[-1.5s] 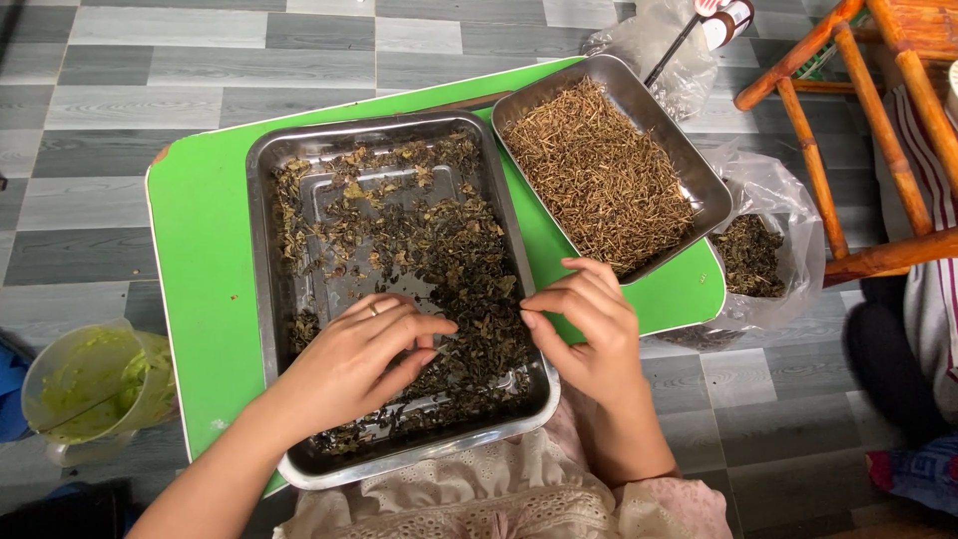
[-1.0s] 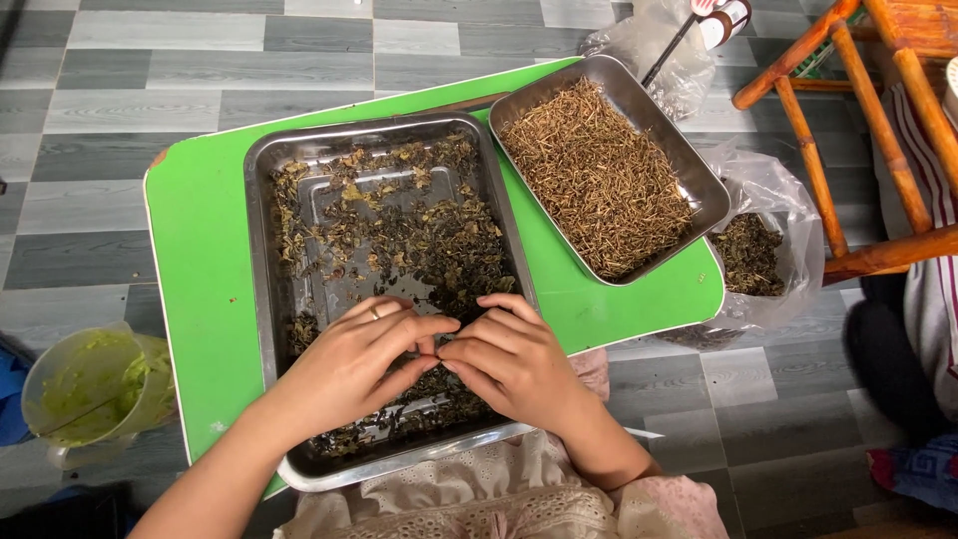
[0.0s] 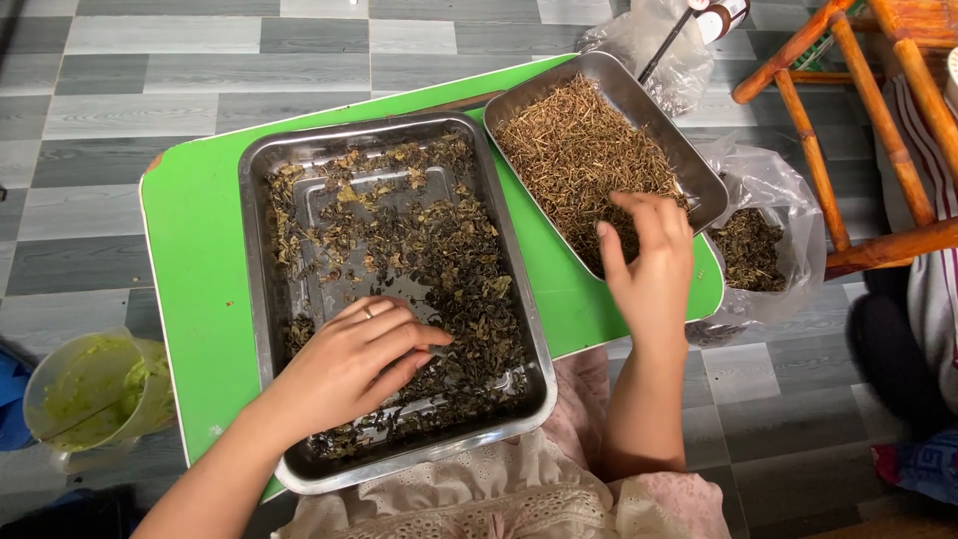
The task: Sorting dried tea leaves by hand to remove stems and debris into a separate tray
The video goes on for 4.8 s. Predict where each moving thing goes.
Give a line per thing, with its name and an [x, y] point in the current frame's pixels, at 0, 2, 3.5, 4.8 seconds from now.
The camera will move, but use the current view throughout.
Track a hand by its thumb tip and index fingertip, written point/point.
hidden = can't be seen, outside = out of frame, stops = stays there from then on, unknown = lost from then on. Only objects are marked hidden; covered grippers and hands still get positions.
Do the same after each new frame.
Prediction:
left hand: [425, 359]/[445, 342] [408, 365]/[407, 344] [402, 356]/[412, 339] [416, 362]/[421, 354]
right hand: [603, 223]/[609, 200] outside/[430, 491] [429, 367]/[424, 369] [431, 356]/[438, 359]

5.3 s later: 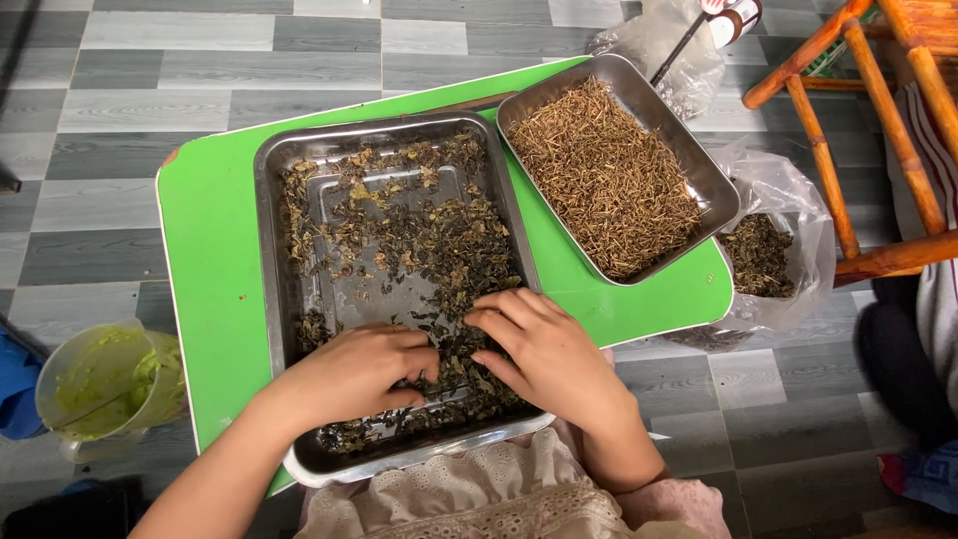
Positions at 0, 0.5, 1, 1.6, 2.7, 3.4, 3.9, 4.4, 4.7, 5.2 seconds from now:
loose dark dried tea leaves: [455, 277] [456, 279] [436, 274] [431, 273] [399, 253] [410, 259] [396, 260] [394, 260] stops
left hand: [424, 405]/[428, 379] [408, 356]/[415, 347] [411, 331]/[411, 326] [394, 301]/[394, 301] [380, 296]/[384, 283] [382, 284]/[387, 272] [390, 301]/[391, 287] stops
right hand: [474, 355]/[470, 326] [479, 366]/[462, 340] [483, 331]/[469, 316] [505, 294]/[497, 289] [421, 295]/[423, 297] [438, 286]/[444, 292] [434, 281]/[437, 288] [432, 285]/[434, 292] [427, 287]/[432, 296] [432, 277]/[435, 282]

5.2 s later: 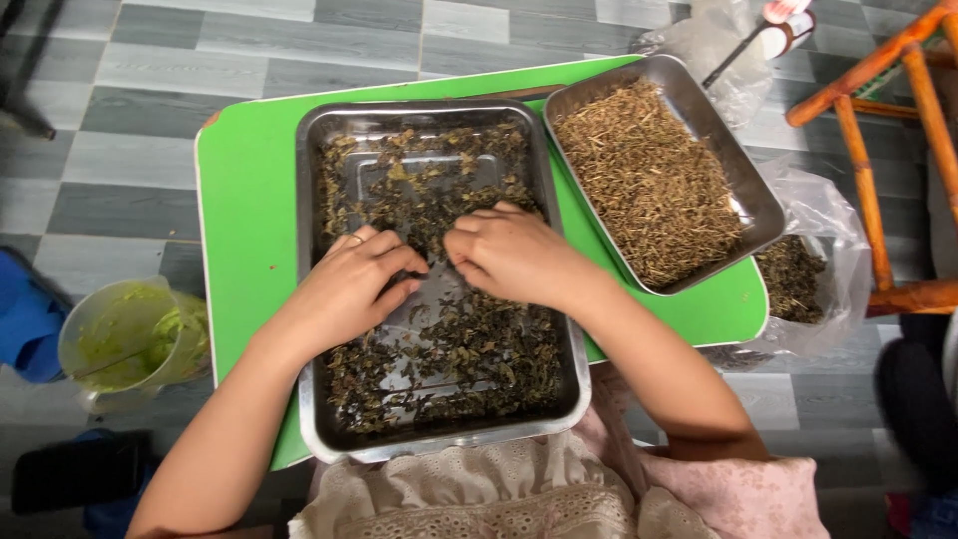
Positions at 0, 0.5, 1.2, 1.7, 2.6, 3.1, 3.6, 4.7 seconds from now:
loose dark dried tea leaves: [437, 247] [435, 234] [488, 311] [477, 299] [477, 299] [485, 270] [515, 282] [472, 259]
left hand: [417, 285]/[416, 273] [414, 288]/[414, 274] [411, 275]/[413, 265] [424, 272]/[422, 280] [343, 239]/[349, 224] [412, 220]/[418, 211] [426, 250]/[422, 248] [442, 205]/[442, 207]
right hand: [466, 266]/[468, 271] [454, 287]/[446, 286] [449, 260]/[442, 260] [432, 261]/[437, 267] [702, 205]/[704, 184] [757, 287]/[767, 267] [652, 307]/[643, 301] [694, 247]/[738, 205]

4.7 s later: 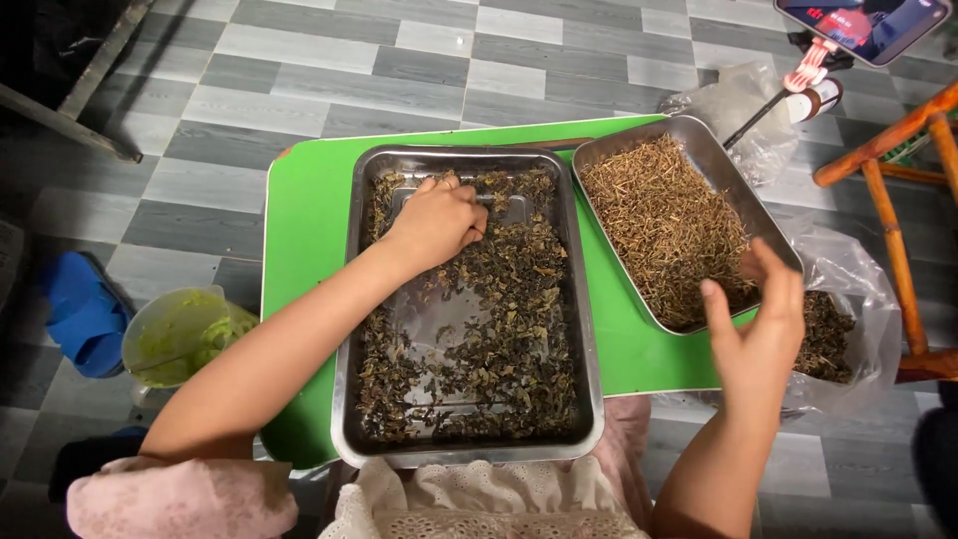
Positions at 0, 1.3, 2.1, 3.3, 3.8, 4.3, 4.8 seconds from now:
loose dark dried tea leaves: [501, 284] [518, 286] [518, 286] [477, 259] stops
left hand: [477, 236]/[477, 237] [491, 351]/[501, 346] [438, 416]/[448, 398] [413, 307]/[418, 294] [386, 275]/[389, 265] [373, 270]/[378, 253] [383, 278]/[389, 261]
right hand: [709, 284]/[751, 248] [539, 364]/[534, 346] [712, 375]/[694, 384] [534, 305]/[521, 295] [454, 362]/[449, 363] [621, 247]/[633, 258] [502, 332]/[473, 322]

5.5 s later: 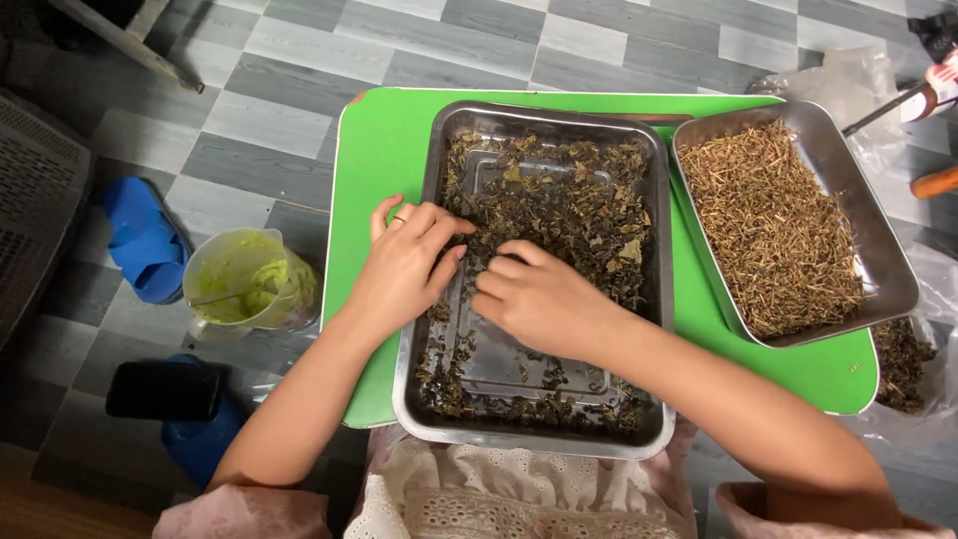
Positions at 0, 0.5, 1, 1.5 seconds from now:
left hand: [462, 248]/[464, 235] [474, 256]/[483, 230] [468, 254]/[477, 226] [468, 244]/[478, 220]
right hand: [491, 306]/[482, 303] [474, 313]/[479, 325] [809, 246]/[812, 246] [549, 362]/[497, 345]

